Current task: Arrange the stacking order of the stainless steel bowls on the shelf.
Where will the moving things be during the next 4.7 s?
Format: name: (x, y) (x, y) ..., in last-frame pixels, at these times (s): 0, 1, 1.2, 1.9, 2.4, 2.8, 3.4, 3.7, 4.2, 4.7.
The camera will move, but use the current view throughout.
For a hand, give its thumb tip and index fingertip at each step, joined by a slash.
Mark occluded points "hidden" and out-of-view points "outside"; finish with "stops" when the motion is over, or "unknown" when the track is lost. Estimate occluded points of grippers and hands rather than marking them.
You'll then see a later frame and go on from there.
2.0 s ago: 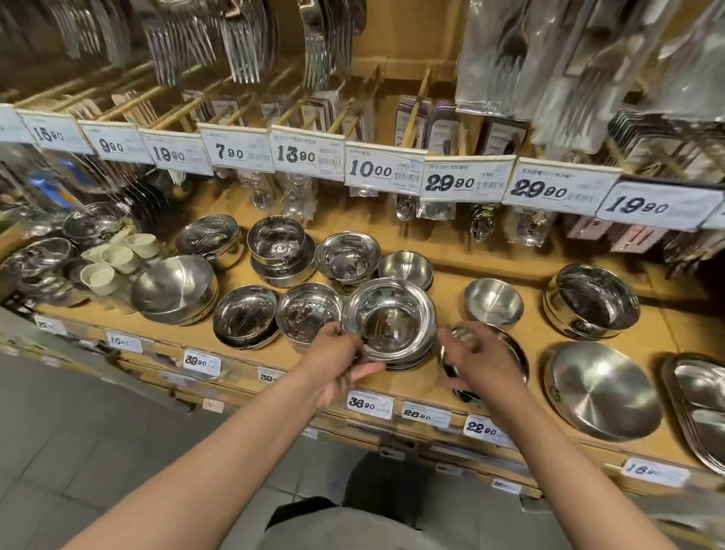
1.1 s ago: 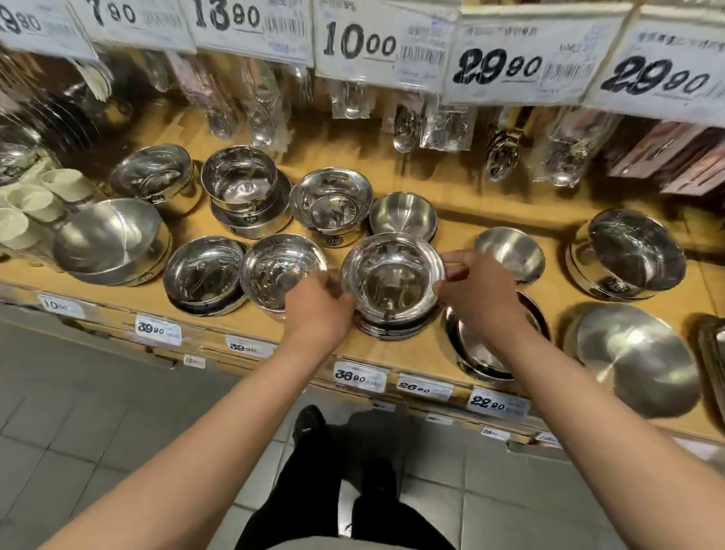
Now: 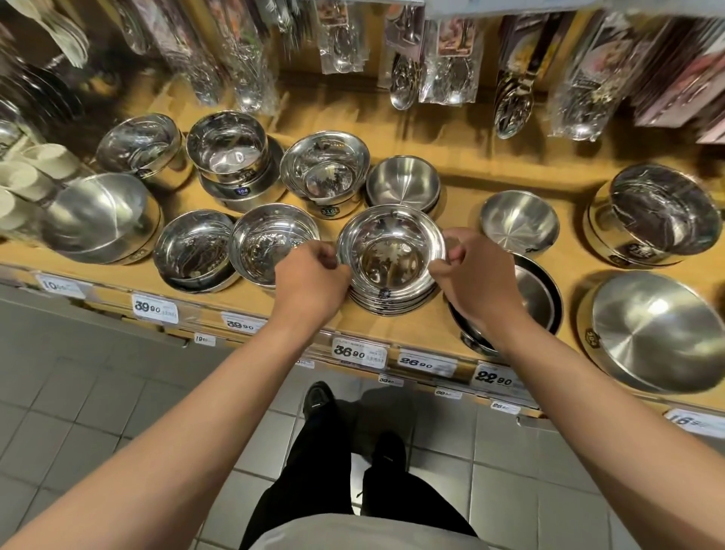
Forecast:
left hand: (344, 267)/(343, 257) (333, 252)/(339, 257) (334, 258)/(343, 260) (336, 261)/(343, 259) (329, 252)/(332, 260) (333, 251)/(331, 231) (333, 258)/(331, 234) (334, 264)/(327, 239) (333, 261)/(329, 237) (333, 257)/(337, 245)
right hand: (437, 261)/(436, 237) (430, 261)/(435, 260) (426, 265)/(436, 268) (429, 258)/(448, 257) (420, 251)/(441, 261) (414, 257)/(434, 266) (412, 253)/(434, 236) (419, 248)/(430, 230) (421, 252)/(428, 245) (427, 251)/(443, 257)

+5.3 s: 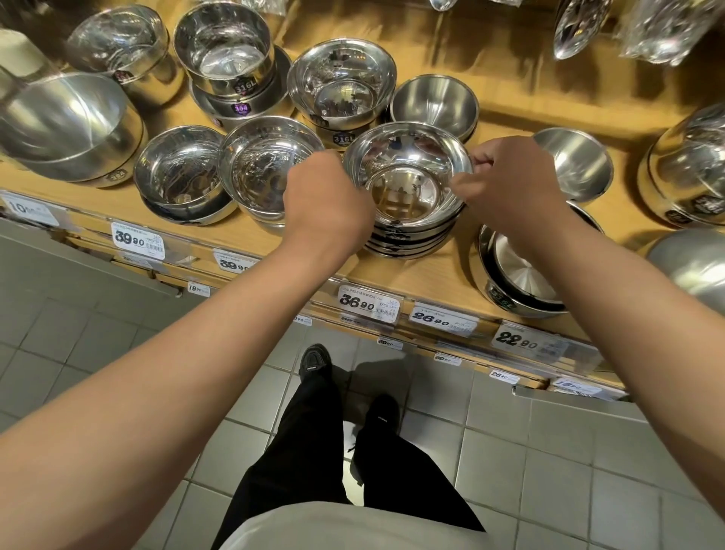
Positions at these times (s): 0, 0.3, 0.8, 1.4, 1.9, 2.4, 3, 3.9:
shiny straight-sided steel bowl: (224, 49) (224, 49) (224, 49) (224, 49) (224, 49) (224, 49) (224, 49) outside
left hand: (350, 184)/(354, 174) (350, 187)/(345, 175) (351, 189)/(347, 183) (348, 195)/(357, 203) (350, 192)/(367, 185) (256, 138)/(270, 140) (128, 70)/(129, 64) (87, 4)/(95, 5)
right hand: (465, 177)/(488, 177) (465, 179)/(479, 185) (468, 174)/(478, 185) (457, 183)/(474, 198) (454, 198)/(466, 182) (438, 129)/(441, 118) (291, 71)/(279, 70) (251, 47)/(248, 55)

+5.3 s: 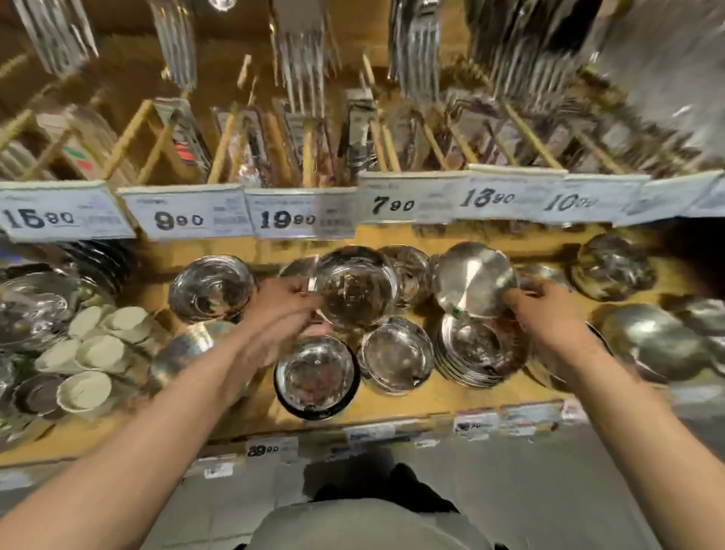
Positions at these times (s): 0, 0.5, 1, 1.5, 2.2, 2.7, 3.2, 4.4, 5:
shiny straight-sided steel bowl: (353, 287) (353, 334) (309, 365) (316, 367) stops
small brushed steel bowl: (475, 281) (498, 343) (467, 340) (509, 330) (493, 352) (422, 377) (350, 383) (288, 387) (177, 389)
large brushed steel bowl: (190, 354) (190, 354) (190, 354) (190, 354) (190, 354) (190, 354) (208, 367) (123, 357) (34, 442)
left hand: (325, 300)/(326, 298) (327, 354)/(331, 342) (284, 366)/(286, 371) (285, 365)/(279, 353) (271, 427)/(261, 411) (204, 483)/(210, 477) (203, 405)/(204, 411) (86, 419)/(83, 398) outside
right hand: (500, 292)/(495, 293) (523, 366)/(515, 360) (493, 359)/(486, 355) (535, 345)/(533, 348) (512, 358)/(504, 357) (448, 375)/(440, 376) (386, 394)/(373, 382) (328, 398)/(318, 387) (213, 392)/(208, 391)

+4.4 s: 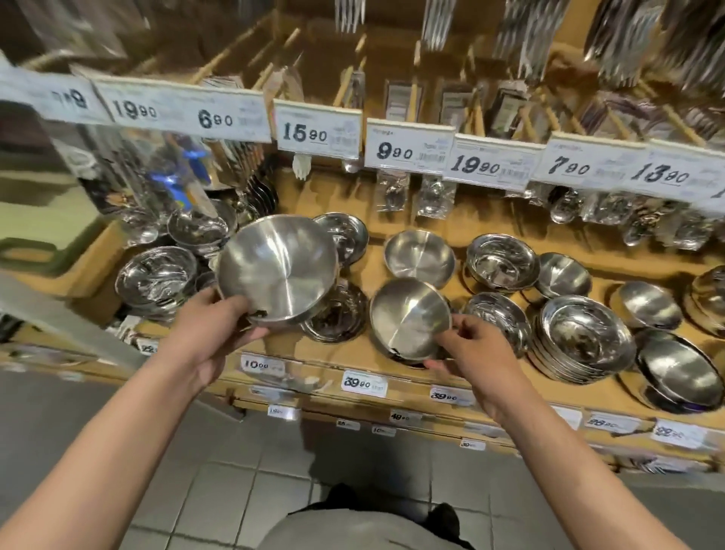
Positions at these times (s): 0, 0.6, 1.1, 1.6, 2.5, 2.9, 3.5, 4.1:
small brushed steel bowl: (410, 319) (310, 305) (317, 312) (343, 260) (244, 340) (229, 362) (295, 336) (330, 307)
large brushed steel bowl: (278, 269) (211, 316) (243, 325) (282, 316) (234, 348) (221, 370) (285, 344) (320, 313)
shiny wide-rimmed steel bowl: (334, 311) (334, 311) (334, 311) (334, 311) (319, 307) (326, 307) (362, 280) (529, 325)
left hand: (255, 305)/(251, 290) (184, 354)/(182, 344) (213, 361)/(212, 346) (250, 348)/(239, 331) (201, 389)/(200, 362) (185, 414)/(184, 384) (255, 381)/(251, 365) (306, 337)/(291, 324)
right hand: (437, 340)/(428, 329) (332, 317)/(328, 315) (337, 322)/(330, 317) (376, 273)/(370, 264) (328, 344)/(333, 351) (332, 335)/(340, 330) (389, 309)/(389, 298) (542, 364)/(539, 354)

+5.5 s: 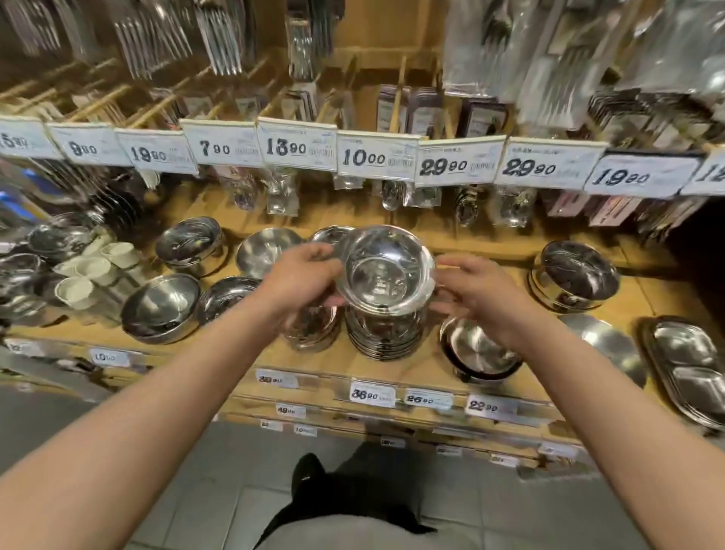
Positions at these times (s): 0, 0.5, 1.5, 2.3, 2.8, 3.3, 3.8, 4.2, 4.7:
shiny wide-rimmed steel bowl: (384, 270) (390, 294) (386, 304) stops
shiny wide-rimmed steel bowl: (332, 238) (332, 238) (332, 238) (338, 249) (341, 251) (292, 243) (260, 245) (267, 248) (280, 247)
left hand: (344, 272)/(349, 263) (352, 296)/(350, 293) (351, 301)/(343, 297) (222, 282)/(228, 274) (202, 261)/(209, 253) (161, 239)/(162, 239) (159, 248)/(158, 245) (168, 247)/(153, 246) (164, 227)/(160, 231)
right hand: (426, 276)/(427, 267) (428, 307)/(420, 310) (425, 308)/(428, 315) (354, 252)/(366, 261) (360, 249)/(366, 254) (313, 246)/(312, 243) (283, 251)/(270, 231) (286, 250)/(285, 234) (302, 252)/(298, 235)

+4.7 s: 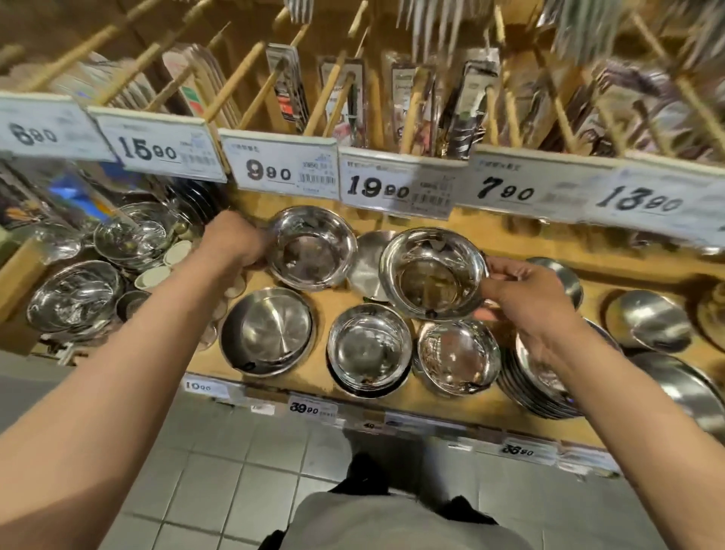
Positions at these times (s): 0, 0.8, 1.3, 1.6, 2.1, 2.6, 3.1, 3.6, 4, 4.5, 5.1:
shiny wide-rimmed steel bowl: (433, 274) (612, 356) (596, 362) (609, 366) (609, 387) hidden hidden hidden hidden hidden hidden
shiny wide-rimmed steel bowl: (310, 247) (519, 321) (551, 337) (560, 337) (575, 341) (569, 343) (568, 346) (577, 347) (573, 345) (577, 348) (611, 366)
left hand: (275, 237)/(267, 241) (469, 321)/(483, 323) (511, 342)/(518, 346) (521, 348)/(530, 349) (531, 347)/(544, 346) (522, 343)/(538, 333) (516, 325)/(520, 313) (525, 332)/(526, 318) (526, 334)/(522, 330) (525, 339)/(546, 360) (559, 375)/(552, 371)
right hand: (471, 288)/(467, 266) (637, 356)/(640, 349) (614, 358)/(609, 338) (611, 353)/(616, 338) (632, 352)/(621, 350) (622, 359)/(616, 361) (618, 371)/(623, 361) (618, 372)/(634, 367) (623, 354)/(616, 336) (619, 355)/(611, 331) outside/(723, 407)

